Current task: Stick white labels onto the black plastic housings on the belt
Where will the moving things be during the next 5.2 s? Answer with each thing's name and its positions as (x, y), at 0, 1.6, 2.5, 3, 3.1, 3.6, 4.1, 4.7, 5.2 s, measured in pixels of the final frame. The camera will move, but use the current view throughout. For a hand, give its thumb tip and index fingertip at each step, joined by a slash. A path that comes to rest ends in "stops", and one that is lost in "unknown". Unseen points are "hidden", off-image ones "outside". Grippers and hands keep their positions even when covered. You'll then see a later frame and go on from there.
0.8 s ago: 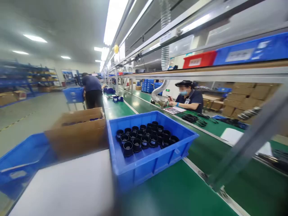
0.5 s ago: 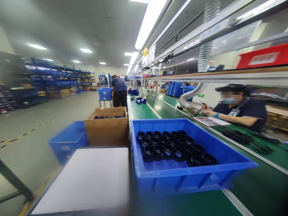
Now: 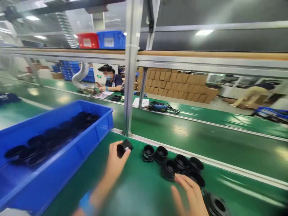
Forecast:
black plastic housing: (125, 148) (97, 149) stops
black plastic housing: (216, 206) (210, 197) (212, 201) (215, 206) stops
bunch of black plastic housings: (176, 165) (156, 166) (118, 159) stops
left hand: (129, 151)/(124, 144) (179, 175)/(173, 170) (133, 160)/(137, 158) outside/(179, 203) outside outside outside outside outside
right hand: (179, 187)/(179, 177) (201, 192)/(205, 179) (212, 195)/(210, 182) outside outside outside outside outside outside

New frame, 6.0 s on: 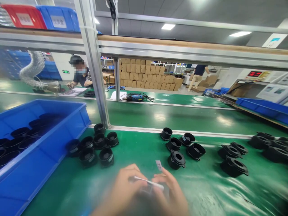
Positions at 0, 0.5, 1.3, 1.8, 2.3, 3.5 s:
white label sheet: (149, 184) (146, 183) (145, 184) (146, 172) (221, 201) hidden
small white label: (159, 164) (155, 168) (178, 159) (192, 154) hidden hidden
bunch of black plastic housings: (181, 143) (181, 143) (181, 143) (181, 143) (181, 143) (165, 141)
left hand: (146, 182)/(147, 185) (147, 183)/(146, 188) (146, 187)/(141, 194) (145, 168)/(146, 172) (193, 177)/(178, 152) (140, 182)/(145, 165)
right hand: (158, 184)/(160, 170) (158, 182)/(159, 173) (161, 192)/(161, 196) (184, 168)/(205, 157) (252, 191)/(260, 174) (169, 123)/(164, 122)

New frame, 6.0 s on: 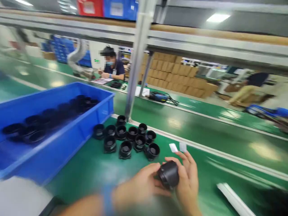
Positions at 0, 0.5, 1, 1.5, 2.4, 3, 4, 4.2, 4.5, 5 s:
small white label: (173, 148) (176, 153) (164, 153) (172, 146) (177, 152) (173, 166) (169, 175) (167, 175) (168, 175) (168, 172)
small white label: (183, 147) (182, 153) (167, 155) (176, 146) (186, 149) (178, 153) (170, 159) stops
black plastic housing: (168, 175) (166, 177) (162, 183) (164, 174) (159, 168) (158, 167) stops
left hand: (160, 164)/(168, 167) (160, 164)/(163, 166) (158, 164)/(166, 178) (160, 166)/(161, 169) (157, 161)/(161, 161) (157, 160)/(160, 160) (158, 163)/(153, 150) (159, 163)/(154, 149) (158, 162)/(152, 149) (157, 160)/(157, 154)
right hand: (184, 165)/(185, 153) (187, 173)/(184, 158) (173, 195)/(169, 158) (173, 188)/(178, 151) (186, 165)/(187, 153) (179, 165)/(180, 157) (173, 171)/(171, 162) (172, 171)/(172, 161) (172, 170)/(171, 161) (172, 169)/(171, 160)

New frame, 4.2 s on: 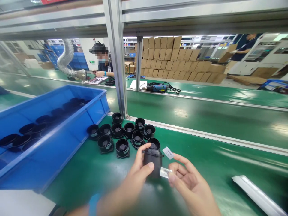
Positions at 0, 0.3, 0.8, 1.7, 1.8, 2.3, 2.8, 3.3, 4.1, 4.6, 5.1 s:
small white label: (166, 173) (167, 173) (166, 169) (167, 168) (167, 168) (164, 170) (161, 174) stops
left hand: (154, 160)/(150, 145) (153, 159)/(148, 145) (153, 156)/(154, 150) (150, 157)/(152, 148) (150, 158)/(152, 149) (154, 161)/(151, 149) (153, 164)/(152, 150) (154, 164)/(152, 150) (152, 163)/(152, 150) (152, 164)/(152, 150) (156, 170)/(152, 151)
right hand: (170, 168)/(171, 156) (170, 167)/(170, 156) (169, 166)/(170, 155) (172, 165)/(173, 154) (171, 165)/(172, 154) (168, 166)/(170, 155) (163, 170)/(167, 157) stops

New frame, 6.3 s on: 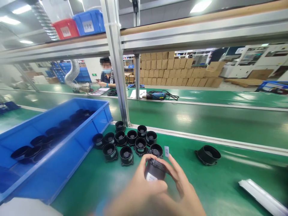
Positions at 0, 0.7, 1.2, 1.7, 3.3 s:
small white label: (152, 178) (158, 177) (153, 177) (153, 175) hidden
small white label: (166, 151) (166, 148) (165, 153) (168, 150) (229, 145)
black plastic housing: (155, 171) (158, 172) (155, 171) (156, 169) (90, 159)
left hand: (168, 186)/(156, 160) (153, 165)/(156, 156) (166, 189)/(157, 160) (166, 188)/(156, 155) (95, 160)/(91, 149)
right hand: (159, 187)/(168, 156) (162, 183)/(170, 154) (162, 185)/(166, 156) (163, 178)/(169, 155) (207, 155)/(228, 145)

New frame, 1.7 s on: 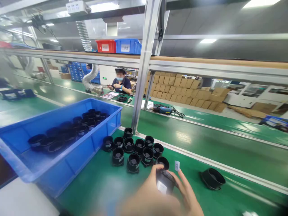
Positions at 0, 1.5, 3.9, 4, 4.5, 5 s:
small white label: (177, 166) (236, 172) (267, 184) (237, 173) (177, 155) (177, 160)
black plastic housing: (165, 182) (100, 159) hidden hidden (103, 155) (103, 155)
black plastic housing: (213, 179) (214, 179) (226, 187) (208, 186) (167, 180) (166, 187)
left hand: (178, 200)/(164, 168) (104, 161)/(101, 150) unknown
right hand: (170, 192)/(177, 170) (215, 178)/(234, 171) (253, 192)/(264, 185) (239, 194)/(236, 177) (187, 183)/(179, 161) (174, 192)/(180, 166)

